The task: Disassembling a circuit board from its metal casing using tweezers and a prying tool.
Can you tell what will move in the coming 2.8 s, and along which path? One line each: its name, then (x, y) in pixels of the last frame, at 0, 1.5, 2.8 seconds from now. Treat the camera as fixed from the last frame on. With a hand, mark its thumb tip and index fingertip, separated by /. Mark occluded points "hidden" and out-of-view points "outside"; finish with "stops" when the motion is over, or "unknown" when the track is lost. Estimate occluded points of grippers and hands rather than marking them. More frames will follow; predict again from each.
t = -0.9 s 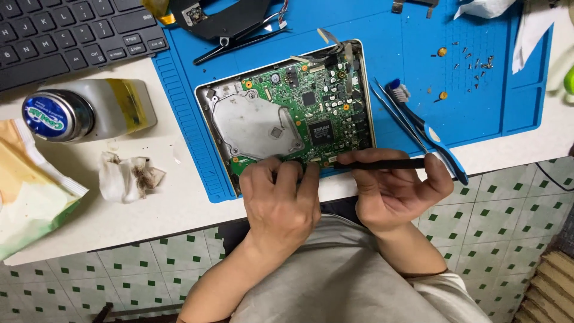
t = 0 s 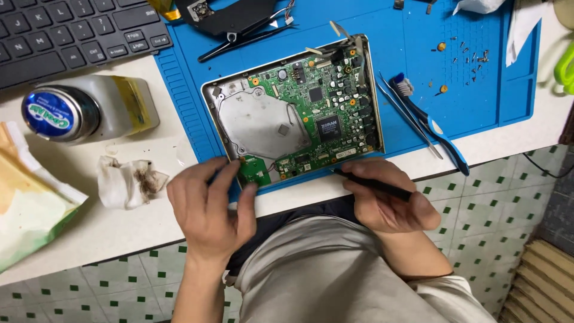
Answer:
black prying tool: (378, 186) (356, 191) (349, 178)
left hand: (250, 186)/(237, 164) (236, 187)/(237, 168) (235, 184)/(236, 167)
right hand: (359, 185)/(433, 203) (380, 205)/(338, 174) (334, 188)/(359, 175)

